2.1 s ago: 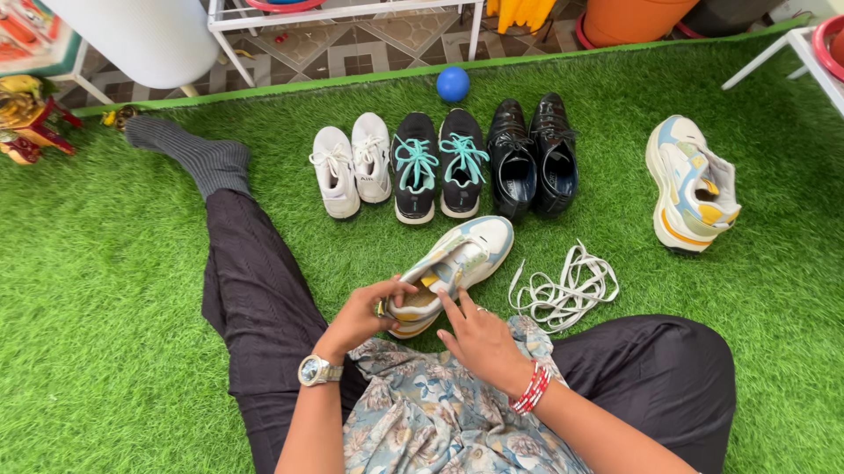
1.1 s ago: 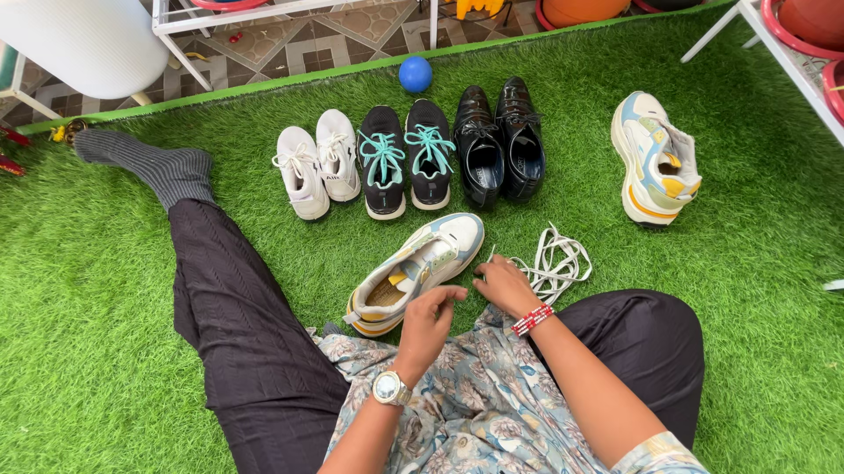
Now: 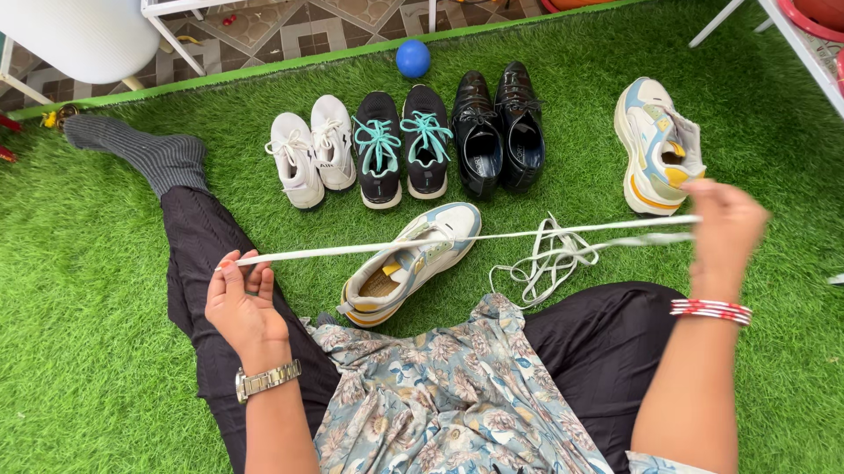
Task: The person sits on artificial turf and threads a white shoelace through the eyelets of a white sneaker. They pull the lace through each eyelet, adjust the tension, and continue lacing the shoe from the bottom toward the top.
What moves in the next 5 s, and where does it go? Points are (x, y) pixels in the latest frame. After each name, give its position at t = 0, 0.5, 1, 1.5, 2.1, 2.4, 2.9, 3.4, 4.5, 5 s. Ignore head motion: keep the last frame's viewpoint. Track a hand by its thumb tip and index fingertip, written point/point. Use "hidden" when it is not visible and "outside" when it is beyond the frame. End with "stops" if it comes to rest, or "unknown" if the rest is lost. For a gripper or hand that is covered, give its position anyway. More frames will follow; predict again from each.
white flat shoelace: (508, 236) (535, 290) (576, 283) (576, 284) (574, 283) (578, 284) stops
left hand: (223, 263)/(236, 254) (337, 247)/(344, 239) (452, 245)/(456, 232) (442, 260)/(438, 246) (442, 265)/(441, 252) (443, 266)/(444, 255) (457, 260)/(446, 259) (458, 266)/(462, 253) (450, 262)/(458, 251) (438, 261)/(444, 253)
right hand: (694, 186)/(691, 182) (692, 201)/(692, 196) (467, 245)/(455, 253) (465, 242)/(471, 243) (466, 246)/(474, 248) (468, 248)/(476, 248) (470, 253)/(479, 249) (477, 253)/(483, 248) (469, 252)/(475, 253) (461, 249)/(468, 249)

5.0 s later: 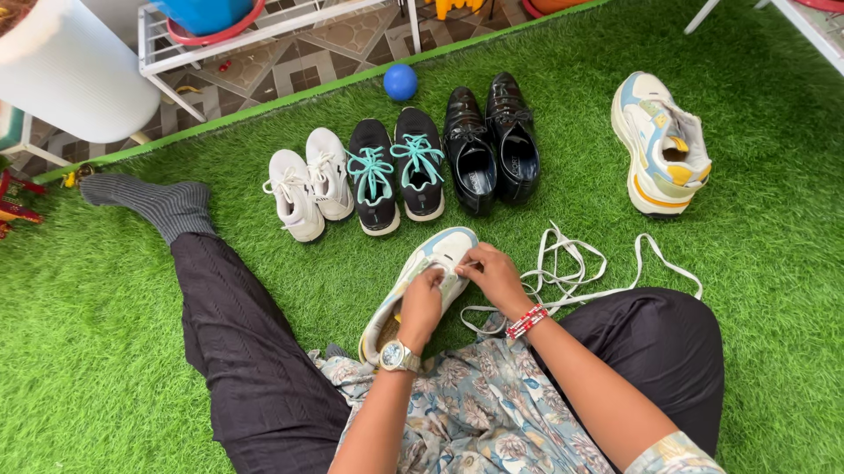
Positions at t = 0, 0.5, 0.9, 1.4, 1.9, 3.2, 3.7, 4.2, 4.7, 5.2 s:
white sneaker with blue and yellow trim: (414, 287) (429, 294) (428, 294) (429, 292) (428, 292) (429, 293) (431, 295) (430, 293) (429, 292) (422, 289)
left hand: (436, 283)/(442, 273) (435, 272)/(432, 273) (441, 276)/(440, 273) (444, 274)/(442, 272) (442, 275)/(439, 270) (444, 274)/(441, 272) (445, 277)/(444, 272) (444, 273)/(442, 272) (428, 274)/(427, 274) (413, 290)/(413, 287)
right hand: (456, 270)/(464, 268) (454, 268)/(460, 267) (455, 268)/(460, 269) (455, 266)/(459, 264) (453, 266)/(457, 264) (457, 267)/(457, 263) (457, 271)/(457, 267) (464, 273)/(451, 262) (455, 273)/(445, 259) (454, 271)/(443, 258)

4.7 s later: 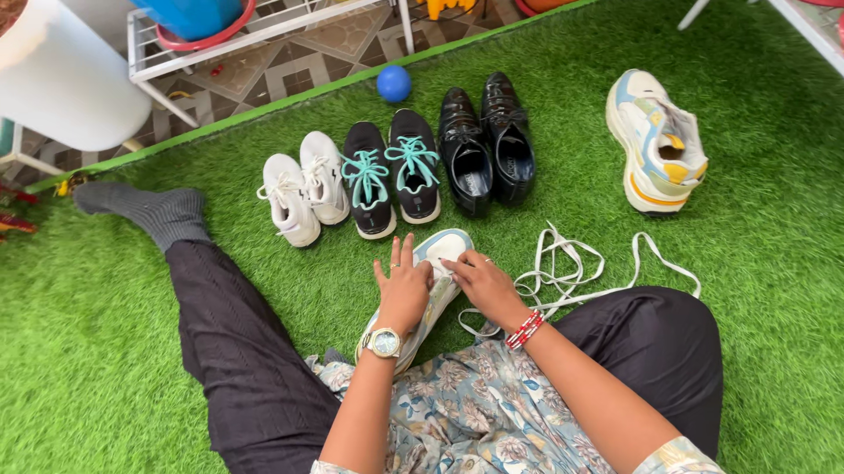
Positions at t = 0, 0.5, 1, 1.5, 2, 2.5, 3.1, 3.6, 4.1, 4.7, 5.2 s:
white sneaker with blue and yellow trim: (427, 298) (420, 296) (414, 300) (400, 298) (408, 281) (396, 286) (402, 292) (403, 299) (392, 294) (365, 292) (375, 289)
white flat shoelace: (580, 299) (577, 296) (574, 296) (576, 298) (513, 305) (512, 303) (512, 303) (512, 303) (512, 303) (479, 266) (626, 277)
white flat shoelace: (564, 262) (564, 262) (564, 262) (564, 262) (564, 262) (542, 266) (557, 255) (586, 260) (623, 266) (584, 263) (584, 263)
left hand: (425, 279)/(424, 279) (411, 297)/(410, 293) (373, 315)/(372, 313) (336, 327)/(336, 328) (404, 322)/(398, 319) (427, 315)/(422, 294) (412, 315)/(407, 289) (433, 307)/(407, 293) (415, 294)/(399, 286) (364, 290)/(347, 283) (385, 293)/(372, 280)
right hand: (453, 278)/(443, 263) (452, 276)/(441, 263) (454, 276)/(442, 264) (456, 274)/(453, 263) (494, 271)/(498, 271) (556, 242)/(545, 240) (587, 206)/(582, 207) unknown

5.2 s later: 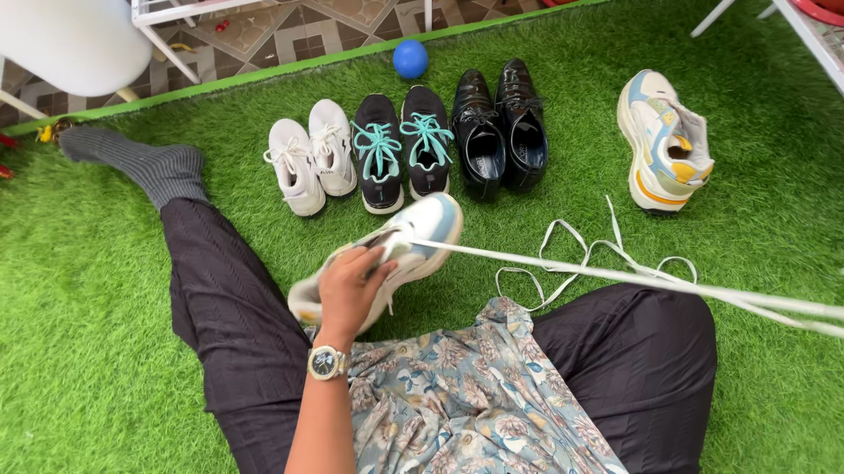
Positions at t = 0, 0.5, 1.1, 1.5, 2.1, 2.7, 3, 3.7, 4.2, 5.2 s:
white sneaker with blue and yellow trim: (380, 263) (378, 286) (380, 288) (376, 296) (374, 297) (373, 296) (376, 295) (381, 298) (372, 302) (373, 299)
white flat shoelace: (620, 275) (634, 318) (490, 287) (479, 273) (474, 277) (474, 276) (470, 278) (353, 322) (330, 326) (471, 316)
left hand: (391, 267)/(379, 253) (401, 303)/(397, 293) (403, 290)/(396, 291) (398, 294)/(392, 293) (396, 291)/(390, 295) (342, 283)/(341, 283) (315, 279)/(316, 281) (272, 359)/(280, 341) (242, 334)/(243, 313) (407, 301)/(408, 305)
right hand: (812, 246)/(805, 245) (820, 209)/(819, 212) (501, 265)/(521, 263) (519, 270)/(531, 263) (420, 298)/(416, 261) (423, 331)/(413, 261) (422, 332)/(413, 260) (426, 263)/(425, 255) (405, 338)/(405, 267) (428, 272)/(430, 264)

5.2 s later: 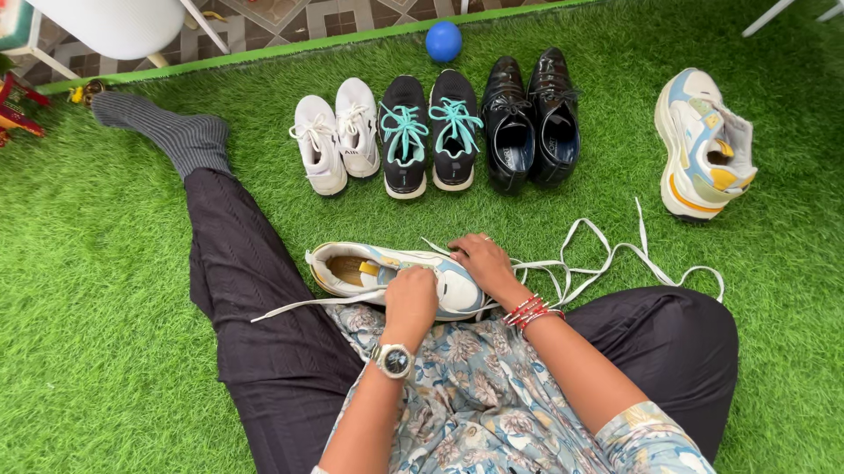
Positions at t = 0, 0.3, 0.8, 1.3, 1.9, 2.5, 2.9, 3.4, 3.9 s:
white sneaker with blue and yellow trim: (396, 278) (394, 280) (393, 281) (395, 280) (391, 278) (417, 253) stops
white flat shoelace: (494, 303) (493, 303) (492, 300) (489, 306) (482, 306) stops
left hand: (430, 283)/(430, 287) (431, 285)/(430, 287) (436, 299)/(429, 296) (427, 295)/(430, 297) (419, 293)/(431, 277) (452, 282)/(459, 271) (448, 287)/(460, 269) stops
right hand: (453, 256)/(455, 248) (458, 258)/(463, 255) (460, 261)/(457, 253) (452, 265)/(457, 262) (448, 263)/(451, 260) (482, 247)/(485, 244) (472, 246)/(477, 242) (467, 247)/(472, 243) (472, 247)/(479, 243)

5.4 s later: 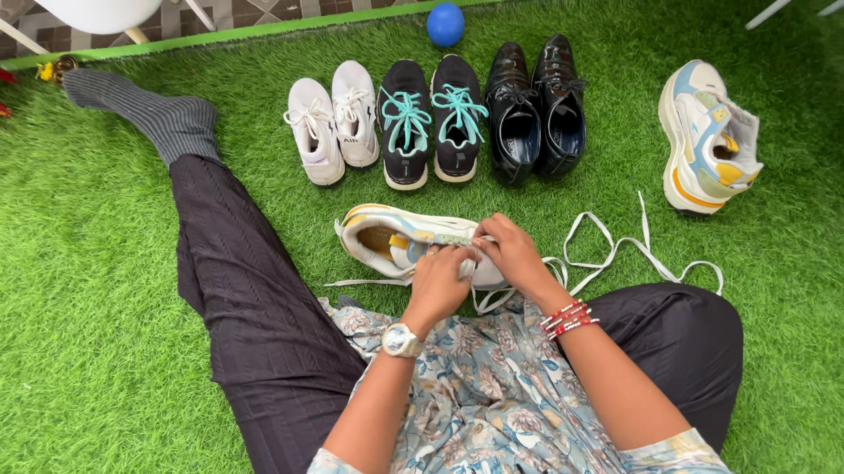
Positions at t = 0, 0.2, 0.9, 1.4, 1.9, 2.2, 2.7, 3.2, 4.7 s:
left hand: (471, 278)/(477, 259) (465, 277)/(472, 261) (462, 275)/(478, 251) (454, 250)/(465, 232) (469, 244)/(459, 222) (461, 239)/(455, 213) (459, 238)/(464, 223) (449, 233)/(452, 220) (452, 239)/(443, 244)
right hand: (476, 243)/(481, 238) (477, 243)/(481, 237) (486, 240)/(492, 239) (478, 241)/(483, 236) (486, 224)/(484, 215) (486, 224)/(489, 226) (484, 227)/(487, 222) (479, 232)/(478, 227) (459, 281)/(479, 212)

